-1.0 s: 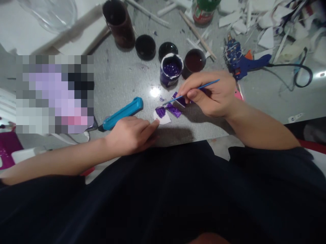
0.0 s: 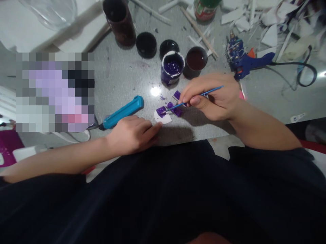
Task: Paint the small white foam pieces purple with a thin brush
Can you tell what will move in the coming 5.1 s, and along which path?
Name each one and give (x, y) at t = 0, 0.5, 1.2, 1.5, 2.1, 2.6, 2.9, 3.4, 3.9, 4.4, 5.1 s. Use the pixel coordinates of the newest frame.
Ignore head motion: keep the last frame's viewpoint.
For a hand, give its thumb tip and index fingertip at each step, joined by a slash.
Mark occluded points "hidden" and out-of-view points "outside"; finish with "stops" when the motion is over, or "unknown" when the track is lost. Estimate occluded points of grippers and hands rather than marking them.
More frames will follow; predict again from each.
thin blue paintbrush: (193, 100) (197, 100) (191, 96) (195, 96) (192, 94) (190, 99) (189, 98) (186, 107) (187, 106) (194, 96) (190, 101)
right hand: (186, 102)/(180, 106) (189, 103)/(183, 106) (185, 100)/(178, 101) (187, 99)/(180, 102) (185, 97)/(178, 100) (182, 103)/(178, 105) (183, 101)/(179, 104) (181, 106)/(178, 110) (181, 106)/(179, 109) (188, 98)/(181, 102) (184, 103)/(180, 106)

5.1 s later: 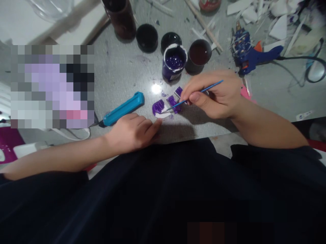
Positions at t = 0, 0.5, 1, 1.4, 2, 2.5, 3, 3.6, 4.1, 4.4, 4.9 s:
thin blue paintbrush: (192, 97) (194, 96) (192, 93) (191, 90) (193, 90) (198, 84) (218, 52) (232, 35) (199, 87) (193, 89) (192, 91)
right hand: (186, 99)/(182, 103) (186, 98)/(183, 102) (184, 94)/(180, 98) (182, 90)/(179, 94) (185, 91)/(182, 97) (200, 82)/(190, 88) (217, 45)/(203, 57) (246, 18)/(226, 35) (198, 84)/(188, 89) (188, 89)/(181, 93) (188, 87)/(181, 94)

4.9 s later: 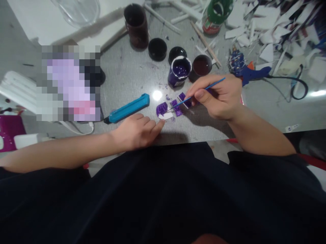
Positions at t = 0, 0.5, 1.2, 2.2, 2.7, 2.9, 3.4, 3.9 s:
thin blue paintbrush: (195, 96) (194, 94) (192, 99) (190, 103) (193, 102) (193, 102) (196, 102) (199, 102)
left hand: (159, 131)/(163, 123) (160, 130)/(162, 123) (159, 129)/(162, 123) (160, 130)/(163, 124) (158, 130)/(163, 125) (159, 130)/(160, 126) (166, 126)/(162, 108) (166, 118)/(162, 104)
right hand: (192, 92)/(184, 98) (190, 94)/(186, 99) (186, 99)/(183, 102) (185, 105)/(184, 108) (185, 103)/(185, 107) (186, 105)/(186, 107) (190, 105)/(188, 105) (193, 101)/(191, 105)

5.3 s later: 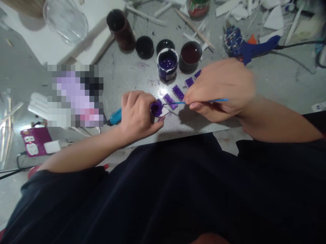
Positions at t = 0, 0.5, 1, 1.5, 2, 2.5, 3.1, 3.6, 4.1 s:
thin blue paintbrush: (194, 102) (192, 105) (222, 57) (206, 46) (218, 67) (185, 100) (184, 100) (185, 101) (186, 100)
right hand: (186, 108)/(185, 106) (184, 110)/(183, 107) (215, 55)/(197, 66) (198, 43)/(190, 54) (217, 64)/(196, 72) (182, 100)/(177, 104) (181, 99)/(177, 101) (182, 100)/(178, 101) (184, 97)/(179, 98)

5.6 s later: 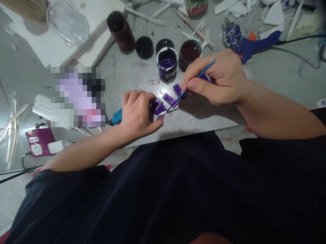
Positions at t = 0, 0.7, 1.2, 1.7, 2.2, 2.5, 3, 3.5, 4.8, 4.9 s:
thin blue paintbrush: (190, 87) (190, 88) (183, 93) (183, 94) (184, 93) (188, 90) (185, 94) (187, 92) (191, 87) (192, 85)
right hand: (183, 83)/(182, 91) (183, 84)/(180, 92) (178, 94)/(170, 97) (179, 93)/(170, 97) (179, 92)/(173, 94) (182, 89)/(176, 92) (179, 95)/(171, 96) (182, 91)/(177, 94) (183, 88)/(180, 91) (183, 87)/(179, 91)

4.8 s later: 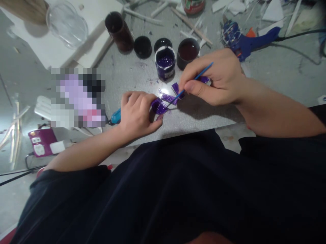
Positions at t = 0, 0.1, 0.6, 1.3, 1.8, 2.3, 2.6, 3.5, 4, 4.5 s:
thin blue paintbrush: (188, 85) (189, 84) (181, 83) (184, 82) (183, 90) (180, 97) (188, 90) (187, 86) (180, 96) (183, 91)
right hand: (181, 86)/(178, 90) (180, 85)/(177, 89) (173, 83)/(172, 88) (176, 79)/(174, 86) (175, 92)/(169, 94) (175, 97)/(168, 97) (181, 93)/(174, 94) (182, 86)/(176, 91) (174, 98)/(166, 97) (177, 92)/(171, 93)

